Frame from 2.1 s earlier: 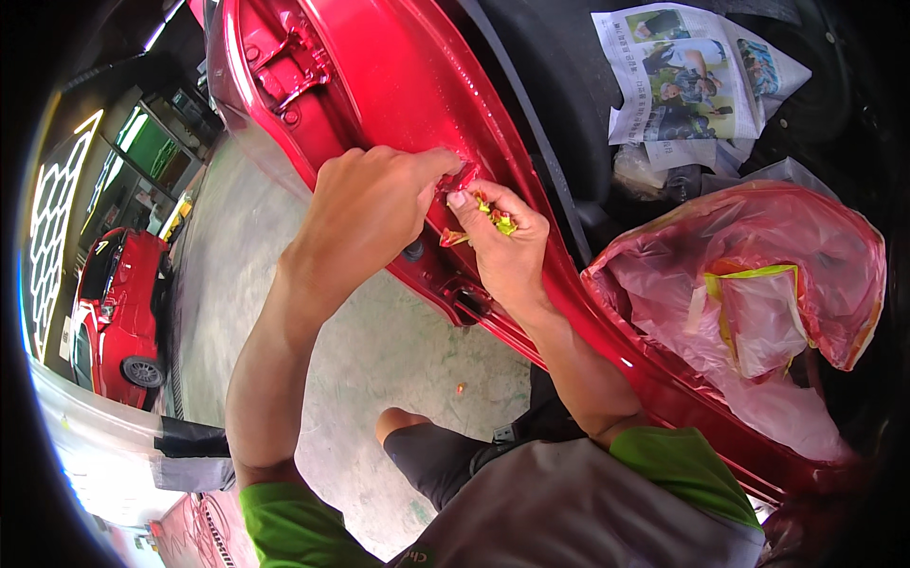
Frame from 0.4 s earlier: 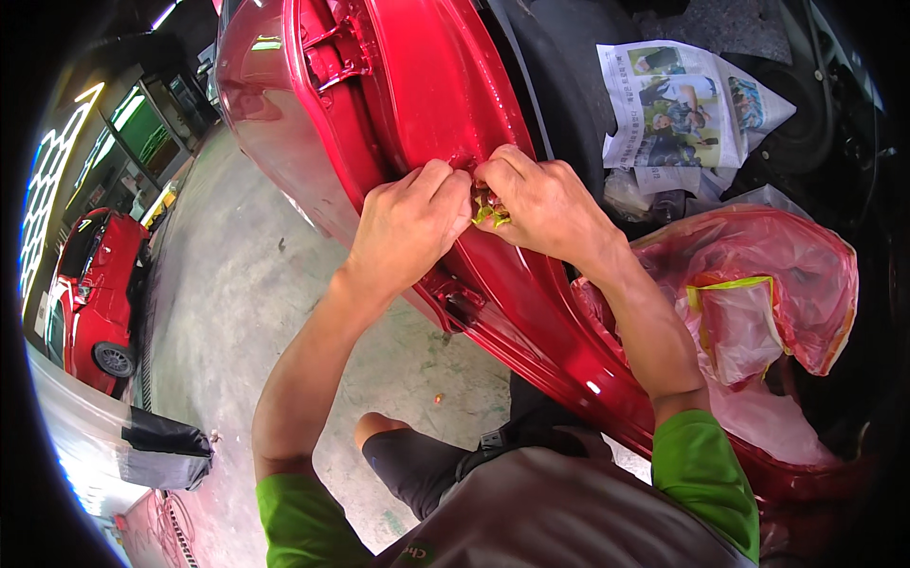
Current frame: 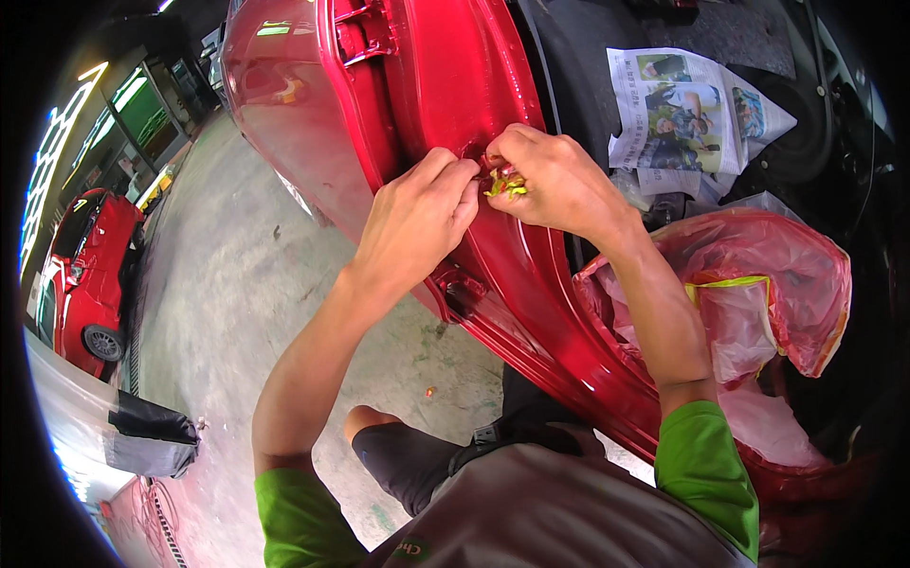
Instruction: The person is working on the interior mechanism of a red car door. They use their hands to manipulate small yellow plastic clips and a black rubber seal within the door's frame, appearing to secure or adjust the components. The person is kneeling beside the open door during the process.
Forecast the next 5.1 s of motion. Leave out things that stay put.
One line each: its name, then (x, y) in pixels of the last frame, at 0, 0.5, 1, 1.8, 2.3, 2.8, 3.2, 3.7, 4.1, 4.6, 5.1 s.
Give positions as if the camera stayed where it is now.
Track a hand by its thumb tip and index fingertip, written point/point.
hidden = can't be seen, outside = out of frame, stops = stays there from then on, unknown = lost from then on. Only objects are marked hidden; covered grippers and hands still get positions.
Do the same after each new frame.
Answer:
crumpled wad of yellow masking tape: (505, 183) (514, 168) (510, 181) (512, 237) (512, 239) (512, 212) (516, 204) (520, 209) (519, 214) (510, 216) (510, 210)
left hand: (468, 187)/(470, 170) (471, 189)/(471, 174) (472, 187)/(473, 171) (467, 190)/(469, 166) (468, 178)/(482, 176) (459, 179)/(470, 180) (468, 165)/(469, 164) (478, 164)/(469, 170) (498, 173)/(480, 163) (478, 166)/(466, 162) (463, 167)/(456, 163)
right hand: (498, 189)/(500, 156) (510, 178)/(497, 165) (506, 166)/(499, 151) (503, 231)/(522, 204) (487, 229)/(484, 221) (480, 189)/(478, 186) (485, 187)/(483, 178) (491, 184)/(493, 175) (487, 193)/(488, 181) (477, 192)/(495, 168) (469, 195)/(483, 159)

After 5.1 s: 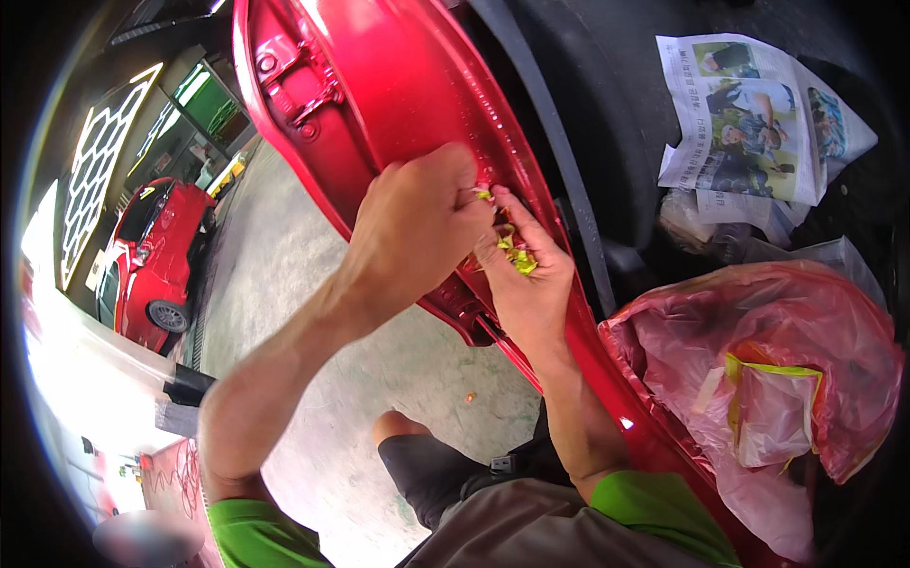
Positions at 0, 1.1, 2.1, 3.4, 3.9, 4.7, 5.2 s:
crumpled wad of yellow masking tape: (516, 253) (508, 258) (520, 253) (522, 254) (557, 224) (497, 268) (533, 271)
left hand: (453, 209)/(442, 207) (455, 236)/(442, 224) (458, 202)/(459, 190) (470, 175)/(458, 172) (420, 214)/(417, 200) (444, 224)/(456, 210) (430, 207)/(424, 205)
right hand: (467, 237)/(488, 190) (464, 242)/(474, 212) (472, 235)/(487, 213) (484, 224)/(494, 225) (517, 195)/(519, 196) (463, 256)/(479, 228) (502, 253)/(508, 251)

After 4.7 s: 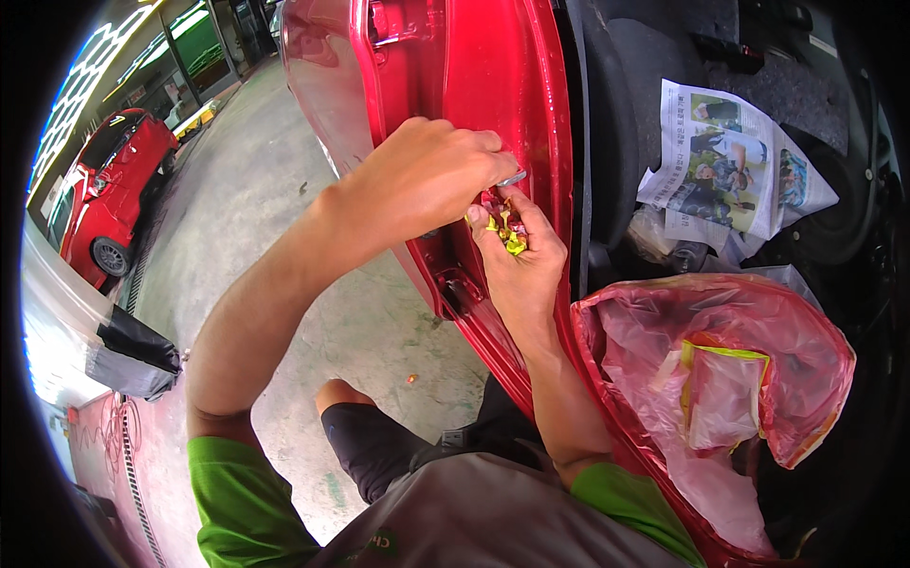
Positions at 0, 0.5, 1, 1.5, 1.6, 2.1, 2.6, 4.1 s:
crumpled wad of yellow masking tape: (508, 231) (533, 243) (541, 231) (480, 330) hidden hidden hidden hidden
left hand: (478, 178)/(491, 169) (482, 157)/(474, 154) (454, 338)/(454, 343) (432, 340)/(434, 303) (425, 359)/(427, 313) (396, 349)/(405, 368) (469, 276)/(466, 260) (450, 331)/(453, 338)
right hand: (479, 215)/(499, 193) (509, 222)/(514, 221) (516, 198)/(517, 209) (458, 299)/(439, 299) (438, 315)/(417, 322) (413, 387)/(403, 381) (526, 306)/(509, 323) (523, 173)/(525, 165)

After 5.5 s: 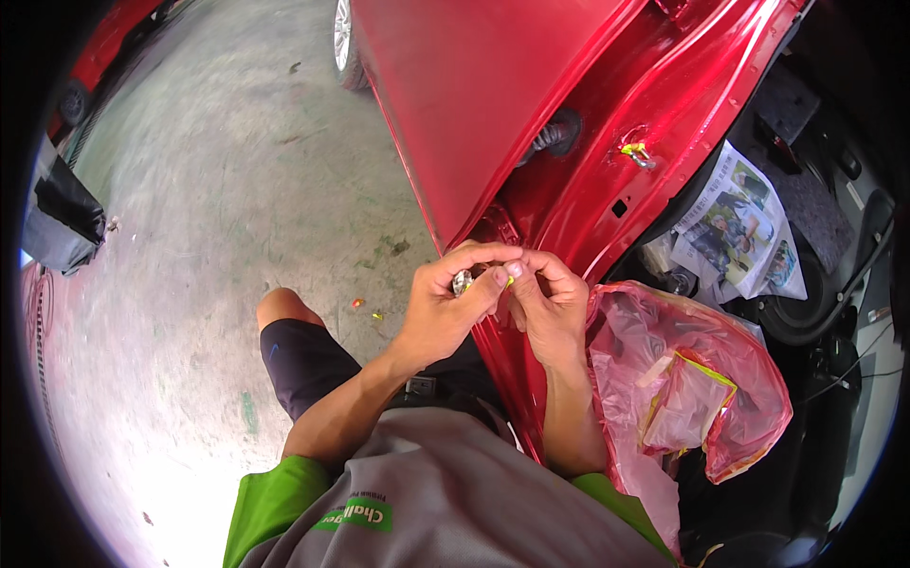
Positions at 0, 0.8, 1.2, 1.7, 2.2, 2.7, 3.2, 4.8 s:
small strip of yellow masking tape: hidden hidden hidden hidden (622, 153) (642, 150) (611, 201) hidden
left hand: (504, 269)/(513, 257) (369, 304)/(365, 306) (372, 300)/(368, 303) (379, 294)/(376, 297) (373, 292)/(370, 297) (368, 292)/(365, 298) (366, 297)/(365, 301) (430, 262)/(450, 265)
right hand: (512, 266)/(504, 264) (636, 137)/(642, 143) (637, 145)/(642, 148) (629, 140)/(641, 148) (645, 147)/(645, 152) (655, 150)/(653, 161) (621, 204)/(620, 190) (452, 292)/(453, 274)

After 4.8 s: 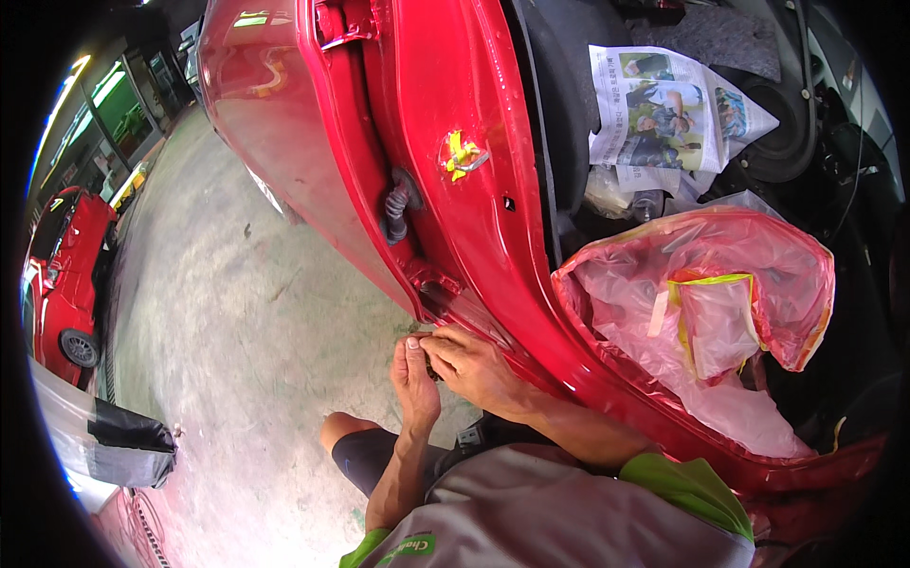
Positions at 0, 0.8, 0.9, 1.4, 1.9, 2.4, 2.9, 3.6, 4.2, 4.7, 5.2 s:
left hand: (409, 341)/(429, 332) (404, 371)/(409, 372) (398, 384)/(401, 386) (404, 382)/(407, 386) (406, 383)/(409, 385) (407, 379)/(408, 383) (406, 377)/(408, 380) (403, 380)/(404, 382) (401, 387)/(407, 393) stops
right hand: (432, 357)/(422, 344) (477, 201)/(481, 183) (469, 152)/(480, 140) (474, 148)/(490, 138) (474, 148)/(488, 140) (469, 151)/(488, 143) (477, 148)/(484, 139) (469, 135)/(480, 143) (501, 199)/(492, 176) (488, 209)/(462, 172) (482, 178)/(463, 143)

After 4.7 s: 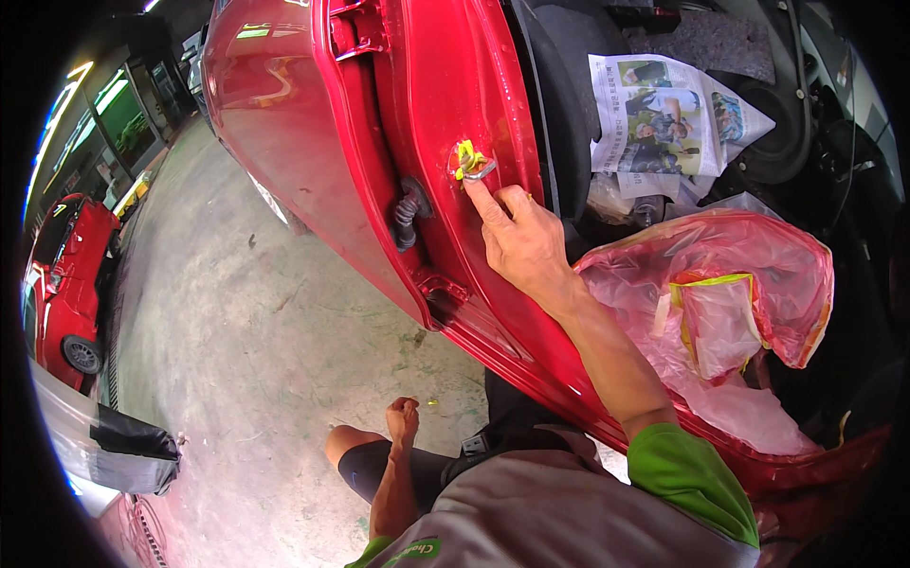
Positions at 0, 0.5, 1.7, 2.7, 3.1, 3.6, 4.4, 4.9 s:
crumpled wad of yellow masking tape: hidden hidden (468, 239) (454, 223) (443, 330) hidden hidden hidden
left hand: (408, 401)/(417, 406) (407, 401)/(413, 404) (478, 203)/(465, 181) (467, 186)/(451, 189) (456, 315)/(450, 318) (405, 413)/(401, 415) (407, 402)/(406, 408) (409, 403)/(408, 409)
right hand: (494, 217)/(469, 181) (488, 187)/(470, 153) (503, 177)/(476, 169) (482, 158)/(463, 168) (500, 201)/(495, 180) (450, 196)/(454, 188) (464, 191)/(472, 192) (467, 196)/(476, 189)

